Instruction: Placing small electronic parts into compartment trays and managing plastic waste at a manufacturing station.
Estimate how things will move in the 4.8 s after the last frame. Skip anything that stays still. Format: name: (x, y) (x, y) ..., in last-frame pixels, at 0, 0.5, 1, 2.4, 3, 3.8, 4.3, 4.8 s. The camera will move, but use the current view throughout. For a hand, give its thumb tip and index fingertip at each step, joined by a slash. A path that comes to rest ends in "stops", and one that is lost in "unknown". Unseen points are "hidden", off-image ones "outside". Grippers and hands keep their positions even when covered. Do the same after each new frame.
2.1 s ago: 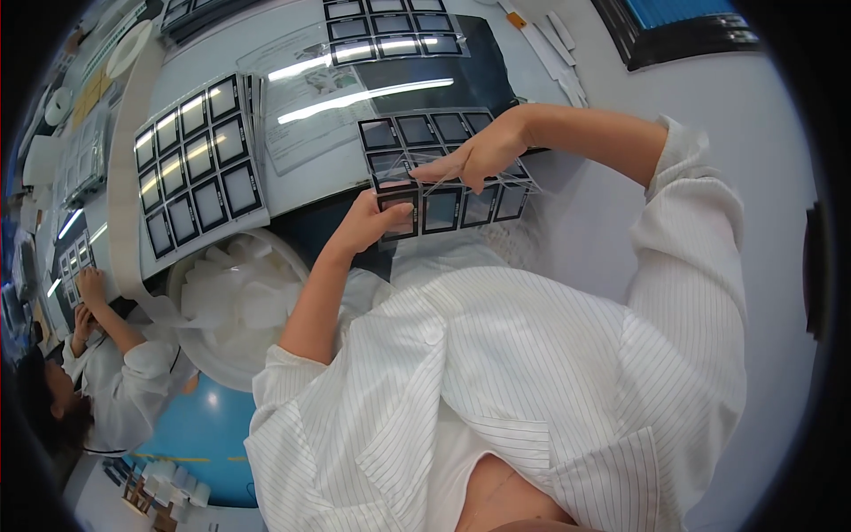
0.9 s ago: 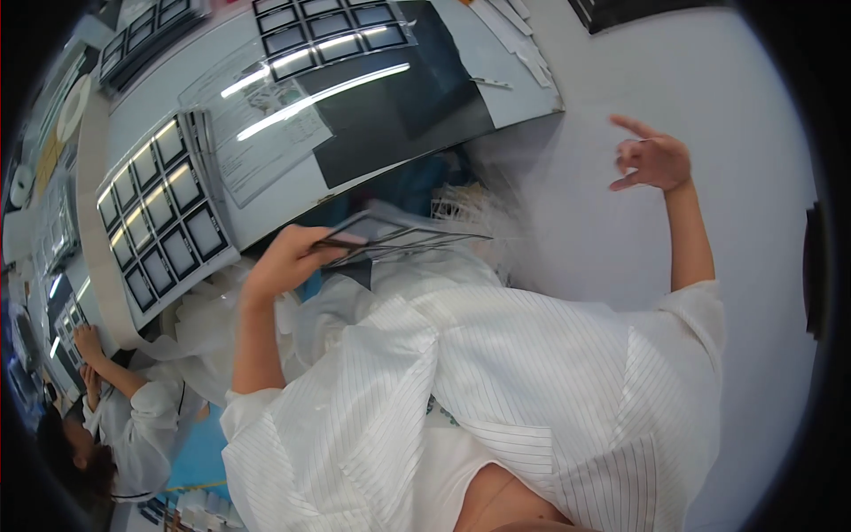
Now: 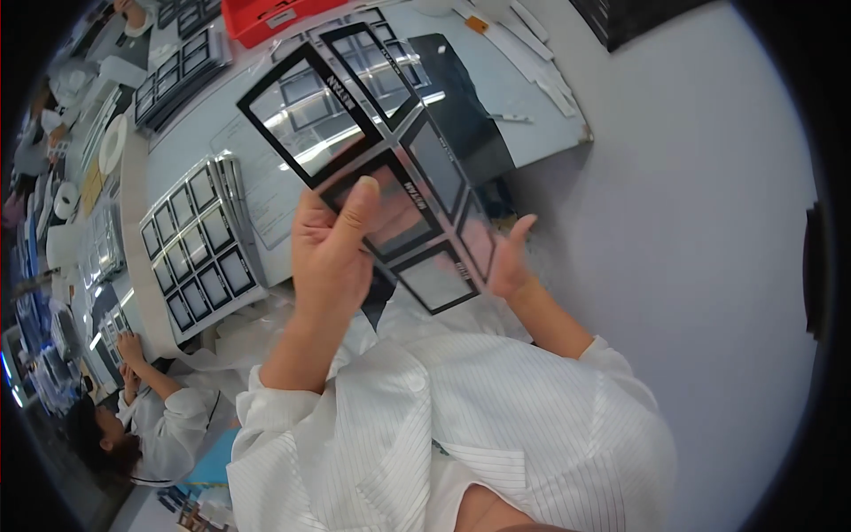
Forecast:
clear sheet of black frames: (399, 166) (376, 95) (347, 64) (347, 68) (349, 66) (400, 224) stops
clear sheet of black frames: (339, 73) (339, 73) hidden (344, 67) (347, 65) (400, 222) (392, 224) (389, 226)
small silver utility knife: (512, 118) (512, 118) (512, 118) (512, 118) (508, 123) (503, 130) (415, 172) (340, 250)
left hand: (366, 191)/(367, 153) (308, 164)/(316, 167) (297, 124)/(295, 139) (306, 121)/(291, 107) (271, 110)/(276, 120) (347, 269)/(352, 271) (353, 266)/(360, 271) (347, 261)/(359, 260)
right hand: (501, 217)/(443, 227) (443, 30)/(436, 38) (388, 14)/(396, 22) (416, 65)/(432, 72) (404, 60)/(406, 61) (510, 127)/(511, 117) (430, 169)/(427, 163) (348, 248)/(342, 244)

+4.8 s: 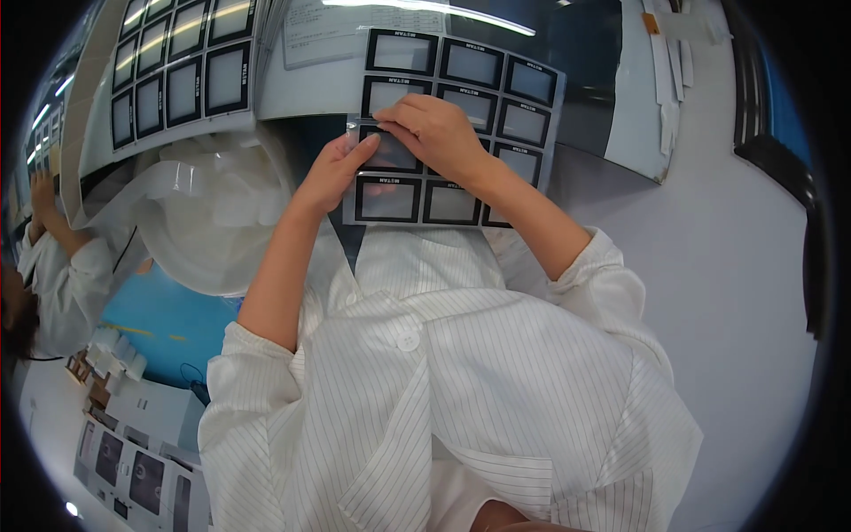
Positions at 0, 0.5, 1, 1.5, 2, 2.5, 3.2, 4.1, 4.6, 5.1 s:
clear sheet of black frames: (459, 130) (457, 131) (444, 132) (457, 133) (459, 131) (453, 139) (463, 89) hidden hidden hidden
clear sheet of black frames: (459, 130) (458, 131) (445, 132) (458, 132) (460, 131) (452, 139) (460, 90) hidden hidden hidden
small silver utility knife: (376, 122) (362, 123) (399, 122) (481, 131) (523, 144) (635, 128) stops
left hand: (374, 139)/(385, 146) (376, 136)/(391, 145) (377, 137)/(388, 148) (376, 140)/(385, 151) (374, 138)/(384, 148) (392, 151)/(398, 168) (372, 74)/(343, 68) unknown
right hand: (390, 126)/(385, 117) (380, 125)/(374, 118) (414, 127)/(411, 122) (489, 137)/(487, 132) (531, 149)/(529, 144) (555, 182)/(564, 184) (533, 109)/(561, 107) unknown

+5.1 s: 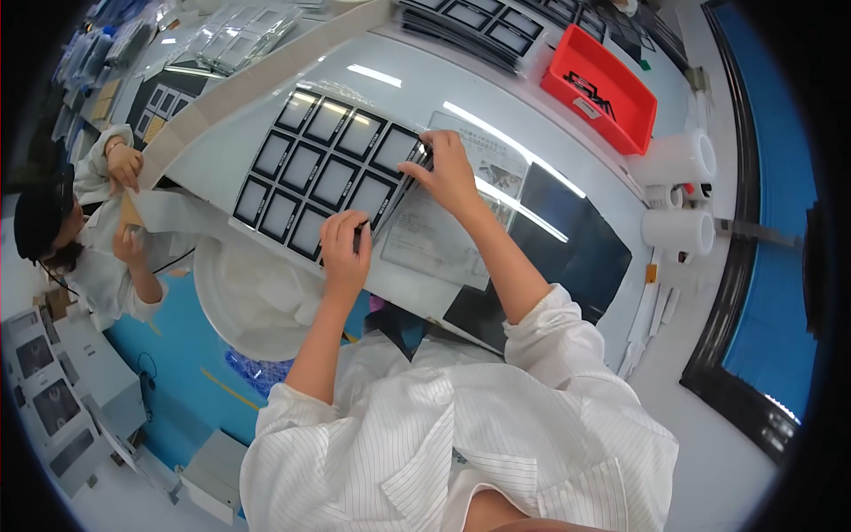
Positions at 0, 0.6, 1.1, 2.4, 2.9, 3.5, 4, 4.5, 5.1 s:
clear sheet of black frames: (326, 173) (326, 173) (324, 175) (529, 332) (503, 331) (509, 340) (509, 357) (508, 354) (499, 346)
clear plastic scrap lattice: hidden hidden hidden hidden (484, 346) (517, 355) (520, 361) (527, 367) (524, 374)
left hand: (365, 228)/(365, 219) (374, 224)/(367, 225) (373, 225)/(365, 229) (474, 337)/(472, 341) (424, 303)/(452, 297) (471, 330)/(485, 316) (464, 341)/(477, 330) (463, 336)/(475, 328) (468, 319)/(476, 306)
right hand: (404, 168)/(426, 137) (402, 129)/(437, 129) (405, 128)/(410, 124) (561, 319)/(558, 299) (499, 372)/(502, 348) (522, 376)/(509, 326) (517, 375)/(500, 327) (514, 371)/(498, 329) (517, 374)/(488, 352)

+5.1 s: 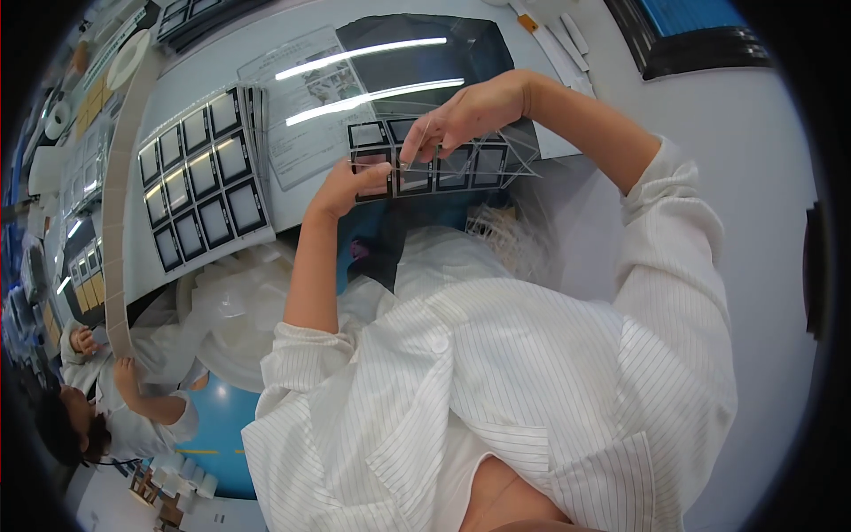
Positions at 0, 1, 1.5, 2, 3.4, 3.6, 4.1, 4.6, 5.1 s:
clear sheet of black frames: (428, 157) (422, 215) (385, 214) (403, 184) (388, 20) stops
clear sheet of black frames: (199, 180) (199, 180) (199, 180) (199, 180) (199, 180) (199, 180) (199, 180) (195, 167) (419, 146)
clear plastic scrap lattice: (459, 144) (507, 157) (544, 258) (504, 262) hidden hidden hidden hidden hidden
left hand: (387, 166)/(390, 156) (371, 220)/(378, 212) (329, 213)/(342, 205) (349, 179)/(360, 168) (351, 104)/(341, 97) (265, 167)/(246, 159) (261, 171)/(237, 168) (192, 243)/(161, 273) (368, 219)/(369, 216)
right hand: (447, 145)/(411, 160) (606, 100)/(560, 96) (594, 261)/(586, 243) (483, 306)/(488, 286) (247, 111)/(242, 79) (235, 129)/(241, 84) (240, 118)/(247, 74) (233, 39)/(228, 34) (495, 85)/(491, 71)

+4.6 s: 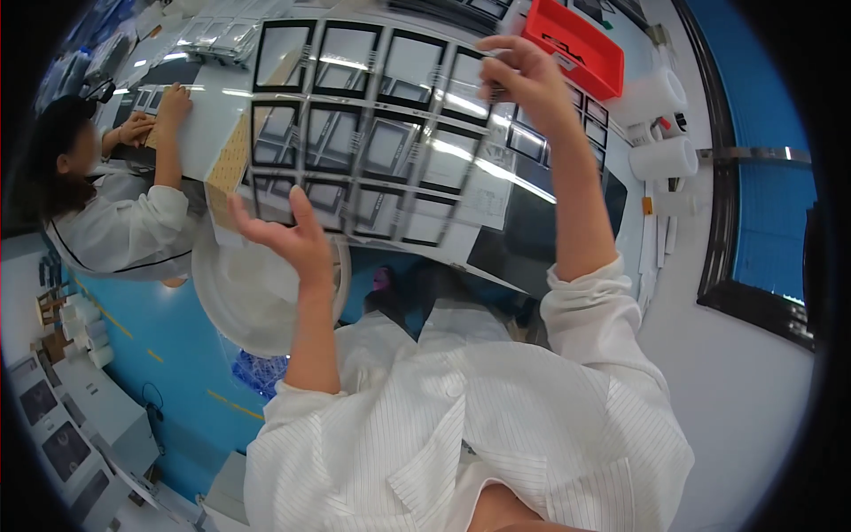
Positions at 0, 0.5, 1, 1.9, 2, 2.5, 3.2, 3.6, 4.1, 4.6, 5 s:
clear sheet of black frames: (366, 133) (518, 252) (546, 259) (524, 283) (524, 286) (523, 282) (536, 315) (633, 287) (585, 162) (566, 130) (562, 129)
clear plastic scrap lattice: hidden hidden hidden (542, 293) (561, 302) (598, 318) (507, 369) hidden hidden hidden hidden
left hand: (308, 190)/(257, 190) (448, 281)/(448, 279) (490, 276)/(494, 276) (466, 304)/(476, 298) (464, 297)/(473, 290) (489, 276)/(498, 266) (508, 295)/(517, 278) (608, 258)/(610, 238) (510, 163)/(506, 172) (506, 134)/(496, 149) (502, 133)/(486, 143)
right hand: (486, 67)/(480, 55) (598, 243)/(601, 230) (499, 287)/(514, 249) (552, 321)/(536, 285) (561, 320)/(543, 283) (632, 328)/(612, 290) (490, 392)/(503, 383) (582, 336)/(540, 301) (627, 157)/(624, 154) (598, 121)/(599, 129) (598, 123)/(603, 132)

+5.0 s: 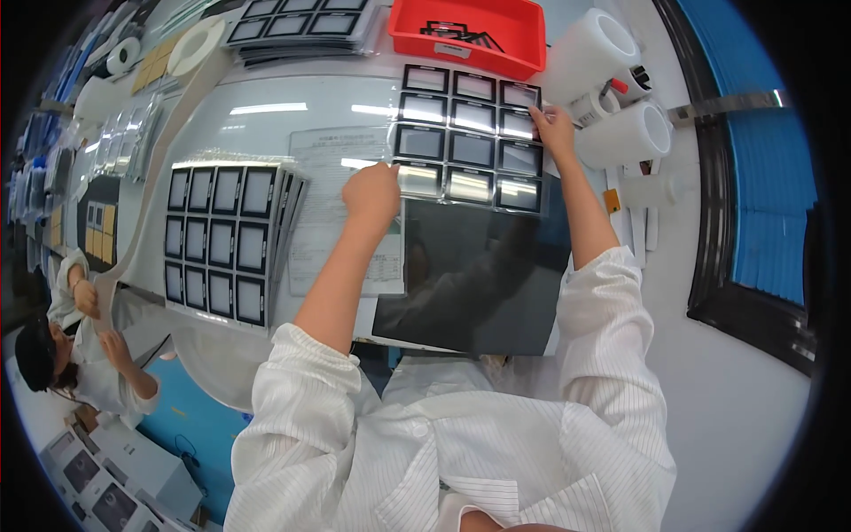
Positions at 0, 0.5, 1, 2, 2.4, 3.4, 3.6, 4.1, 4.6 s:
clear sheet of black frames: (221, 242) (221, 242) (221, 242) (314, 258) (434, 366) (418, 366) (431, 376) (420, 367) (368, 439)
clear plastic scrap lattice: hidden hidden hidden hidden hidden (431, 376) (424, 388) (395, 418) (592, 444)
left hand: (395, 167)/(383, 183) (372, 186)/(361, 183) (266, 261)/(266, 277) (246, 343)/(250, 344) (383, 405)/(387, 406) (387, 401)/(408, 386) (382, 390)/(399, 380) (387, 356)/(400, 342) (313, 426)/(345, 424)
right hand: (529, 108)/(540, 116) (281, 195)/(287, 162) (272, 196)/(294, 149) (437, 191)/(447, 174) (415, 410)/(429, 347) (446, 406)/(446, 377) (439, 410)/(440, 375) (435, 436)/(413, 401) (614, 482)/(612, 453)

